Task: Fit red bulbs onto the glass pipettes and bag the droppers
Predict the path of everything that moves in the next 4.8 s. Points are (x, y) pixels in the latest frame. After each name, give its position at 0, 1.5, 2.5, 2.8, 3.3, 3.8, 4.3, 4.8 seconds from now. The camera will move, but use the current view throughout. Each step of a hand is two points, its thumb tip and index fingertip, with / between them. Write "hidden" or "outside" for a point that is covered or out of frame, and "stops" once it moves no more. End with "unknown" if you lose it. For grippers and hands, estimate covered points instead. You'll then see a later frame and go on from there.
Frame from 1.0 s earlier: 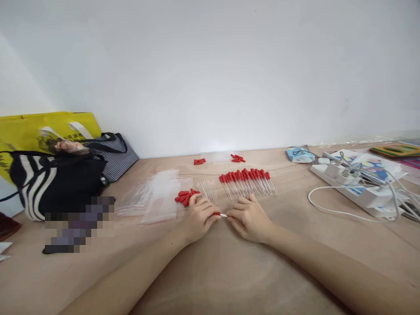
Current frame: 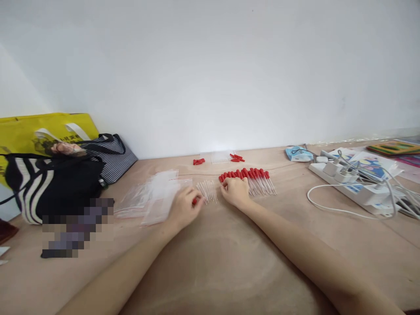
red rubber bulb: hidden (182, 186) (212, 207) (214, 207) (214, 215) (215, 218) (217, 208) (234, 176)
glass pipette: hidden (228, 198) (228, 207) (228, 207) (227, 213) (228, 216) (228, 211) (237, 184)
left hand: (203, 197)/(202, 201) (180, 185)/(180, 184) (214, 208)/(216, 210) (216, 209)/(219, 209) (219, 214)/(220, 218) (221, 217)/(222, 221) (218, 214)/(222, 201) (220, 221)/(224, 224)
right hand: (223, 186)/(224, 188) (236, 205)/(237, 206) (239, 210)/(235, 211) (239, 210)/(234, 211) (239, 212)/(232, 216) (234, 215)/(230, 218) (235, 213)/(235, 215) (238, 180)/(238, 180)

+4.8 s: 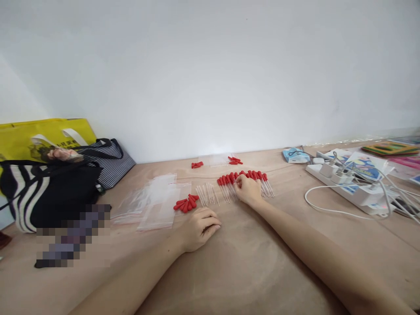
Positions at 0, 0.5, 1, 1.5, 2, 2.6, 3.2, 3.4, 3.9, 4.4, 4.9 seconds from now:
red rubber bulb: hidden hidden (176, 197) (174, 199) (216, 210) (214, 210) (214, 220) (214, 224) (216, 217) (218, 185) (215, 183)
glass pipette: hidden hidden hidden (232, 197) (227, 208) (226, 209) (225, 218) (225, 221) (223, 217) (222, 194) hidden
left hand: (219, 225)/(223, 228) (219, 225)/(222, 227) (183, 194)/(182, 194) (181, 198)/(178, 201) (216, 213)/(221, 213) (215, 211)/(217, 213) (219, 220)/(218, 224) (221, 223)/(219, 225) (218, 218)/(220, 220) (183, 197)/(183, 196) (178, 202)/(178, 202)
right hand: (237, 183)/(237, 183) (221, 189)/(223, 192) (217, 193)/(218, 196) (239, 201)/(239, 203) (236, 211)/(230, 210) (234, 214)/(227, 212) (237, 218)/(229, 221) (235, 219)/(228, 223) (227, 220)/(223, 222) (225, 196)/(222, 194) (217, 189)/(219, 189)

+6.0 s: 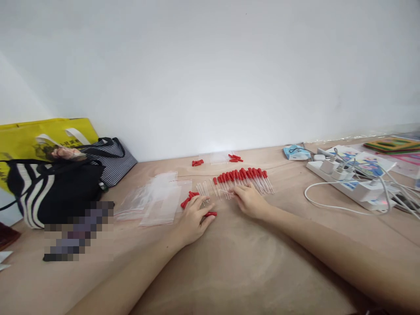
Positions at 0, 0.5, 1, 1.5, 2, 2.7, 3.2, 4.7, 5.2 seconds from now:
red rubber bulb: (211, 214) (212, 210) (212, 212) (213, 219) (217, 219) (218, 182) hidden hidden hidden
glass pipette: (228, 192) (224, 208) (223, 211) (224, 216) (223, 218) (223, 189) hidden hidden hidden
red rubber bulb: hidden hidden hidden hidden hidden hidden (183, 202) (211, 213) (210, 210)
left hand: (212, 215)/(216, 209) (213, 211)/(216, 211) (216, 212)/(217, 214) (219, 218)/(219, 221) (220, 220)/(220, 221) (189, 196)/(187, 190) (190, 207)/(186, 201) (208, 216)/(213, 214) (213, 211)/(215, 213)
right hand: (234, 196)/(228, 195) (234, 210)/(228, 209) (233, 213)/(227, 214) (234, 215)/(226, 218) (224, 218)/(222, 222) (226, 191)/(222, 189) (218, 187)/(218, 189) (236, 215)/(239, 212) (229, 210)/(232, 211)

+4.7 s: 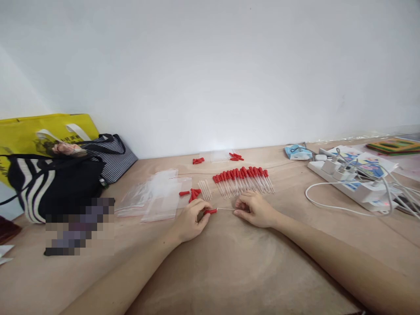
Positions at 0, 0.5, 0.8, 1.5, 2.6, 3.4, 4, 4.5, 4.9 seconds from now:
red rubber bulb: (211, 211) (210, 207) (212, 207) (212, 211) (215, 217) (238, 179) (239, 174) hidden hidden
glass pipette: (226, 208) (223, 208) (224, 206) (224, 210) (224, 215) (243, 187) (242, 183) hidden hidden
left hand: (208, 214)/(213, 212) (213, 208)/(215, 210) (213, 209)/(218, 204) (214, 210)/(218, 214) (218, 217)/(221, 221) (202, 203)/(202, 189) (182, 195)/(184, 193) (187, 194)/(190, 193) (185, 193)/(188, 193)
right hand: (235, 213)/(239, 211) (229, 207)/(232, 209) (230, 206)/(232, 209) (230, 209)/(232, 213) (225, 214)/(227, 222) (240, 188)/(238, 190) (239, 179)/(240, 180) (209, 187)/(212, 189) (209, 185)/(212, 190)

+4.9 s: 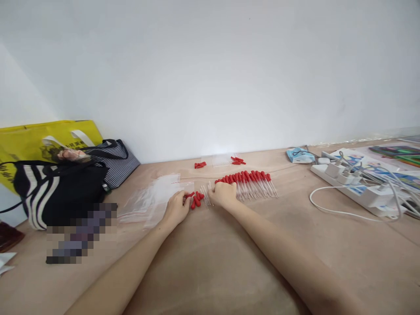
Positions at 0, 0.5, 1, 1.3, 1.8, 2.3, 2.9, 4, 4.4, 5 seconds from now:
red rubber bulb: (188, 195) (215, 209) (216, 214) (217, 212) (218, 221) (219, 224) (219, 190) (215, 182) stops
glass pipette: (210, 190) (231, 204) (229, 212) (228, 213) (229, 220) (228, 222) (228, 200) hidden hidden hidden
left hand: (189, 198)/(192, 197) (215, 210)/(219, 209) (220, 216)/(221, 216) (218, 214)/(222, 216) (223, 222)/(223, 224) (224, 223)/(224, 227) (197, 199)/(196, 194) (197, 204)/(195, 197) (199, 204)/(196, 195) (192, 203)/(193, 191)
right hand: (212, 190)/(216, 194) (243, 208)/(234, 206) (238, 215)/(233, 217) (235, 218)/(233, 221) (236, 219)/(234, 222) (231, 220)/(230, 227) (230, 203)/(228, 200) (214, 195)/(217, 196) (215, 194)/(218, 196) (210, 195)/(212, 197)

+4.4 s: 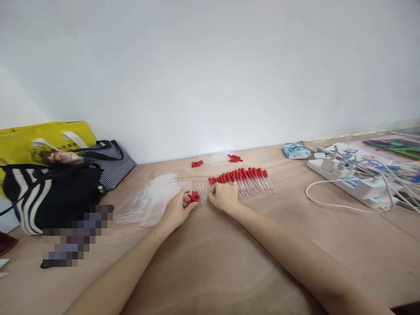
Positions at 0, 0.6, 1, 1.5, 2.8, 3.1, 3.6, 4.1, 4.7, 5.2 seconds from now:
red rubber bulb: hidden (186, 202) (194, 200) (215, 211) (214, 221) (214, 223) (214, 214) (218, 180) hidden hidden
glass pipette: hidden (206, 192) (228, 194) (229, 207) (227, 218) (226, 220) (223, 217) (222, 188) hidden hidden
left hand: (196, 203)/(192, 194) (189, 202)/(189, 190) (196, 199)/(200, 193) (216, 213)/(221, 212) (220, 220)/(221, 225) (221, 222)/(222, 227) (216, 214)/(218, 212) (186, 200)/(186, 195) (182, 200)/(185, 190) (187, 198)/(190, 195)
right hand: (211, 193)/(215, 194) (207, 194)/(209, 195) (232, 195)/(230, 197) (241, 209)/(230, 206) (237, 216)/(232, 220) (233, 218)/(230, 223) (231, 222)/(226, 223) (223, 188)/(221, 184) (206, 191)/(210, 195) (207, 191)/(211, 193)

